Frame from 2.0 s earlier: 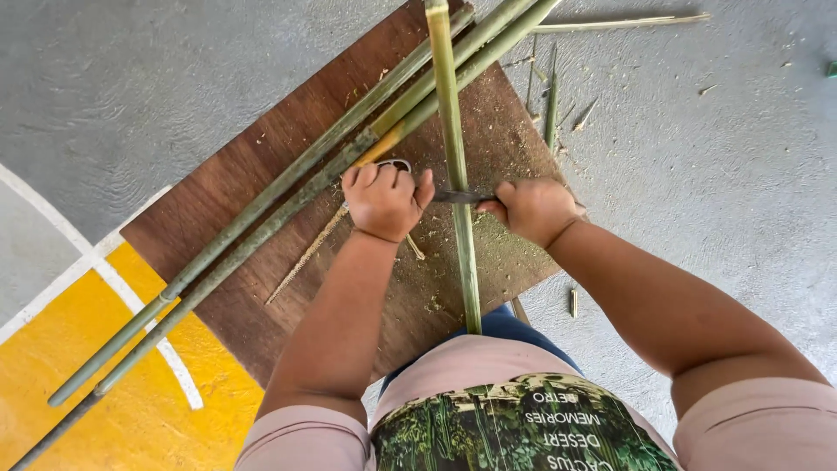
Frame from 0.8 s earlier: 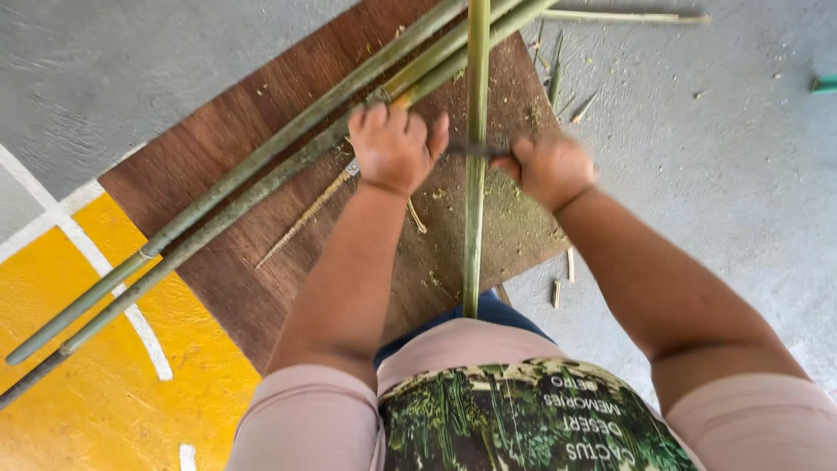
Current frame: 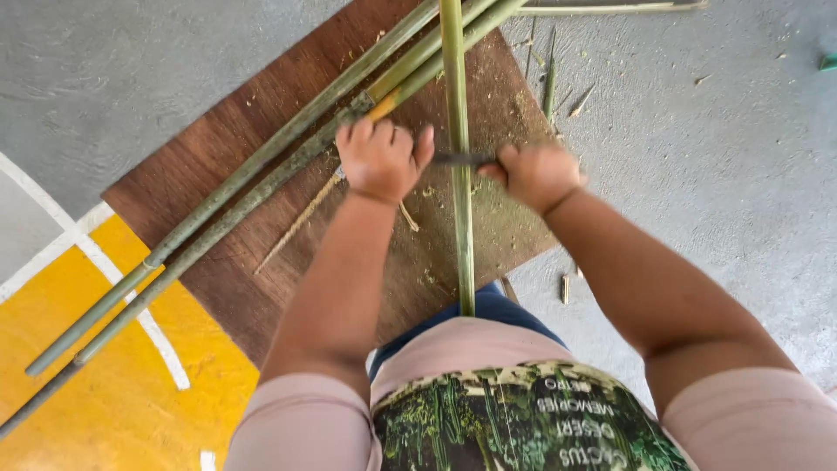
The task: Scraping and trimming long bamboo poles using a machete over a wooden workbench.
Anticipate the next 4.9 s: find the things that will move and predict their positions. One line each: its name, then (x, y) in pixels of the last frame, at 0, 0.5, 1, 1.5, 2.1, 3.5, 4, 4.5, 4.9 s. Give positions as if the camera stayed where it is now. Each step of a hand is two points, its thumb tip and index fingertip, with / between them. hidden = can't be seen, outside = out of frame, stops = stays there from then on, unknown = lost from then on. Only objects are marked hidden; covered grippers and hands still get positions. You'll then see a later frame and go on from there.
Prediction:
machete with dark blade: (460, 160) (466, 155) (468, 163) (471, 159) (487, 140) (453, 58) (455, 35) (465, 158) (443, 63)
left hand: (431, 130)/(401, 149) (439, 129)/(408, 148) (442, 140)/(410, 157) (443, 141)/(409, 158) (467, 107)/(426, 121) (401, 8)/(371, 38) outside/(374, 25) (422, 125)/(390, 147) (392, 12)/(357, 42)
right hand: (482, 173)/(517, 174) (488, 176)/(523, 173) (489, 185)/(523, 188) (490, 187)/(522, 185) (499, 160)/(533, 164) (487, 76)/(536, 82) (494, 57)/(543, 62) (505, 173)/(543, 172) (480, 83)/(525, 87)

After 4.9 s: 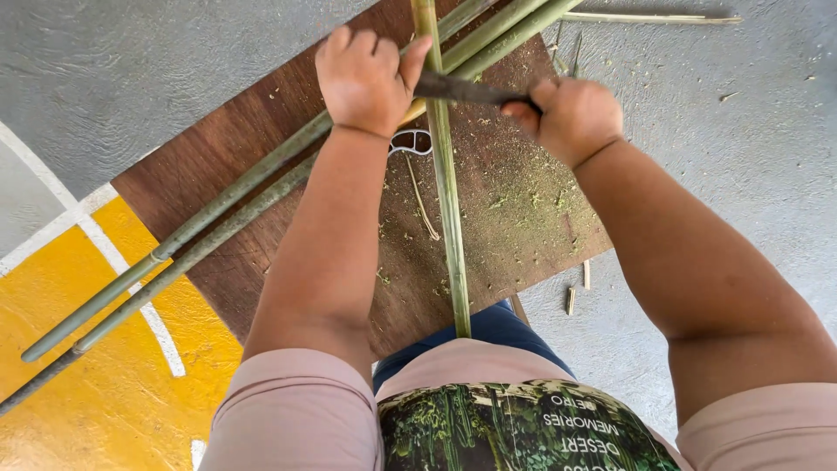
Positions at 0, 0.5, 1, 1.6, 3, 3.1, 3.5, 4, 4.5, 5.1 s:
machete with dark blade: (473, 92) (475, 134) (472, 125) (489, 225) (457, 122) (457, 127) (474, 209) (480, 166) (474, 145) (491, 255)
left hand: (431, 41)/(389, 66) (430, 102)/(392, 125) (422, 77)/(387, 103) (446, 206)/(411, 217) (396, 82)/(374, 110) (394, 88)/(376, 115) (414, 176)/(401, 196) (433, 141)/(399, 160) (410, 97)/(394, 130) (429, 211)/(411, 232)
right hand: (507, 112)/(550, 118) (513, 153)/(554, 155) (501, 143)/(544, 146) (518, 237)/(553, 233) (496, 138)/(540, 131) (495, 143)/(539, 132) (509, 229)/(555, 229) (523, 183)/(567, 186) (515, 158)/(563, 158) (525, 265)/(563, 261)

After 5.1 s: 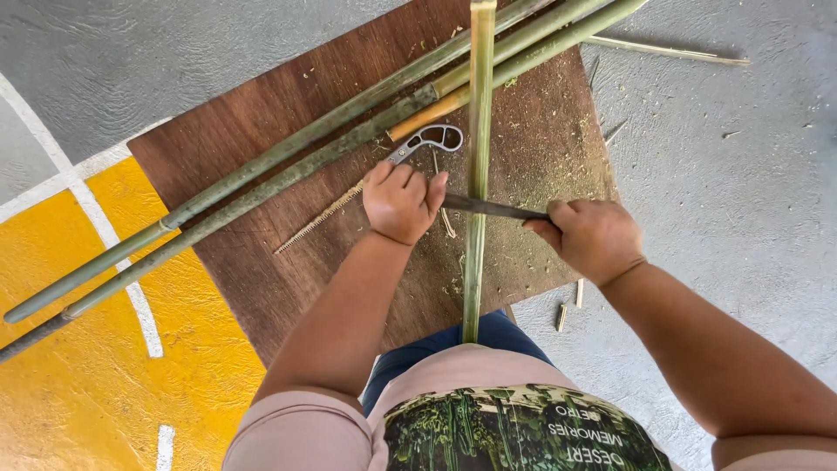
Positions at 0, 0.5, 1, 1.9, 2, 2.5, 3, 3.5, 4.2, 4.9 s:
machete with dark blade: (497, 209) (512, 49) (499, 144) (506, 64) (505, 68) (507, 114) (508, 162) (513, 199) (584, 165) (478, 77)
scraped pale green bamboo pole: (479, 167) (479, 167) (479, 167) (479, 167) (479, 167) (479, 167) (479, 167) (479, 167) (479, 167) (458, 168)
left hand: (441, 159)/(419, 183) outside/(423, 20) (435, 96)/(417, 118) (469, 2)/(429, 29) (470, 8)/(429, 43) (463, 50)/(435, 82) (456, 116)/(439, 128) (458, 151)/(440, 169) (442, 215)/(447, 189) (459, 218)/(470, 208)
right hand: (529, 220)/(565, 222) (552, 65)/(609, 73) (531, 160)/(578, 169) (554, 88)/(583, 92) (551, 93)/(585, 102) (546, 129)/(579, 133) (545, 185)/(578, 187) (542, 218)/(572, 218) (603, 215)/(597, 221) (541, 122)/(558, 122)

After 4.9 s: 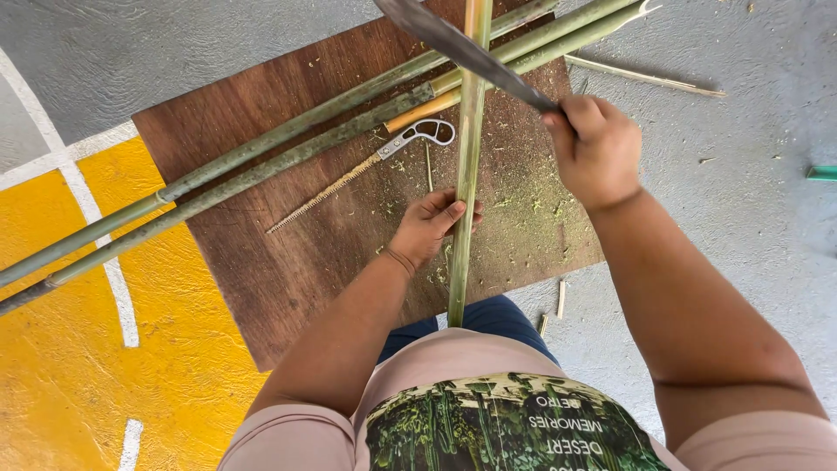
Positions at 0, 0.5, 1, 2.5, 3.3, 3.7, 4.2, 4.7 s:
machete with dark blade: (490, 68) (472, 42) (461, 60) (462, 198) (473, 65) (472, 80) (467, 147) (475, 225)
scraped pale green bamboo pole: (469, 150) (467, 146) (449, 152) stops
left hand: (461, 205)/(472, 198) (463, 187)/(470, 182) outside/(398, 34) (426, 158)/(403, 182) (440, 3)/(404, 43) (438, 19)/(401, 59) (433, 94)/(403, 124) (437, 191)/(407, 217)
right hand: (547, 113)/(563, 114) (502, 67)/(527, 70) (491, 77)/(529, 79) (483, 210)/(510, 201) (501, 83)/(531, 75) (495, 99)/(521, 92) (492, 159)/(518, 149) (493, 240)/(515, 226)

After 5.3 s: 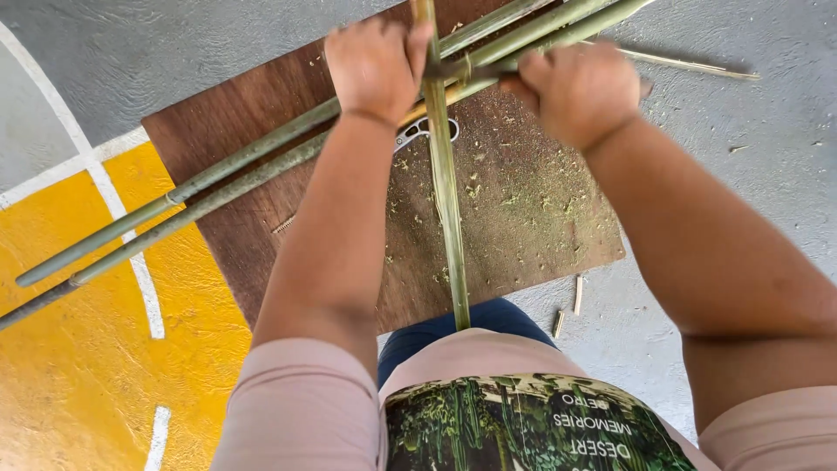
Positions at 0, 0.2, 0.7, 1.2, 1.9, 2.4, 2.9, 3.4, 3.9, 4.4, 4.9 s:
machete with dark blade: (479, 69) (472, 30) (488, 80) (490, 155) (493, 292) (484, 44) (491, 109) (486, 232) (561, 156) (519, 156) (766, 166)
scraped pale green bamboo pole: (442, 157) (442, 157) (442, 157) (442, 157) (442, 157) (442, 157) (442, 157) (442, 157) (442, 157) (407, 88) (208, 183)
left hand: (432, 22)/(396, 63) outside (444, 27)/(425, 62) (441, 111)/(423, 135) (457, 270)/(439, 274) outside (439, 58)/(430, 82) (448, 196)/(427, 216) (432, 197)/(407, 185) (478, 220)/(466, 213) outside
right hand: (506, 88)/(546, 79) (503, 38)/(540, 33) (513, 91)/(544, 84) (505, 164)/(538, 161) (516, 308)/(538, 298) (514, 56)/(551, 52) (508, 119)/(546, 118) (508, 249)/(538, 247) (570, 216)/(589, 214) (556, 191)/(570, 183) outside

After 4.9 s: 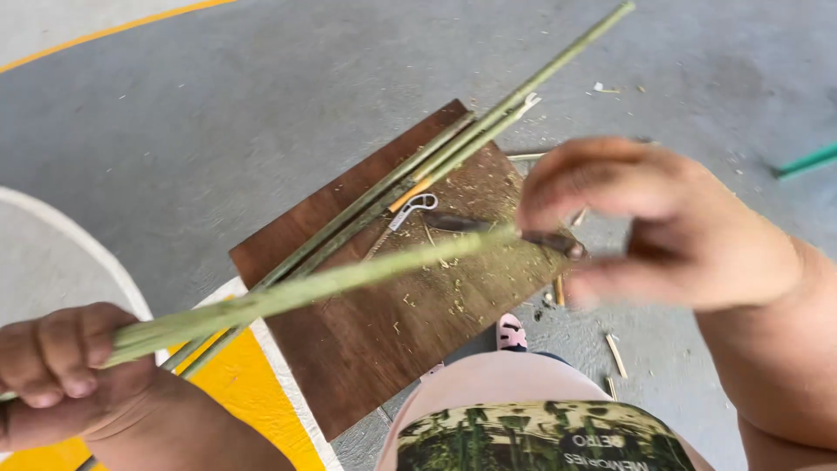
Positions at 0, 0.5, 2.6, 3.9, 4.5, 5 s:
scraped pale green bamboo pole: (222, 314) (284, 254) (321, 263) (508, 164) (548, 157) (541, 164)
left hand: outside/(24, 392) (154, 275)/(189, 277) (181, 381)/(182, 363) (339, 270)/(304, 224) (354, 307)/(350, 300) (377, 312)/(363, 310)

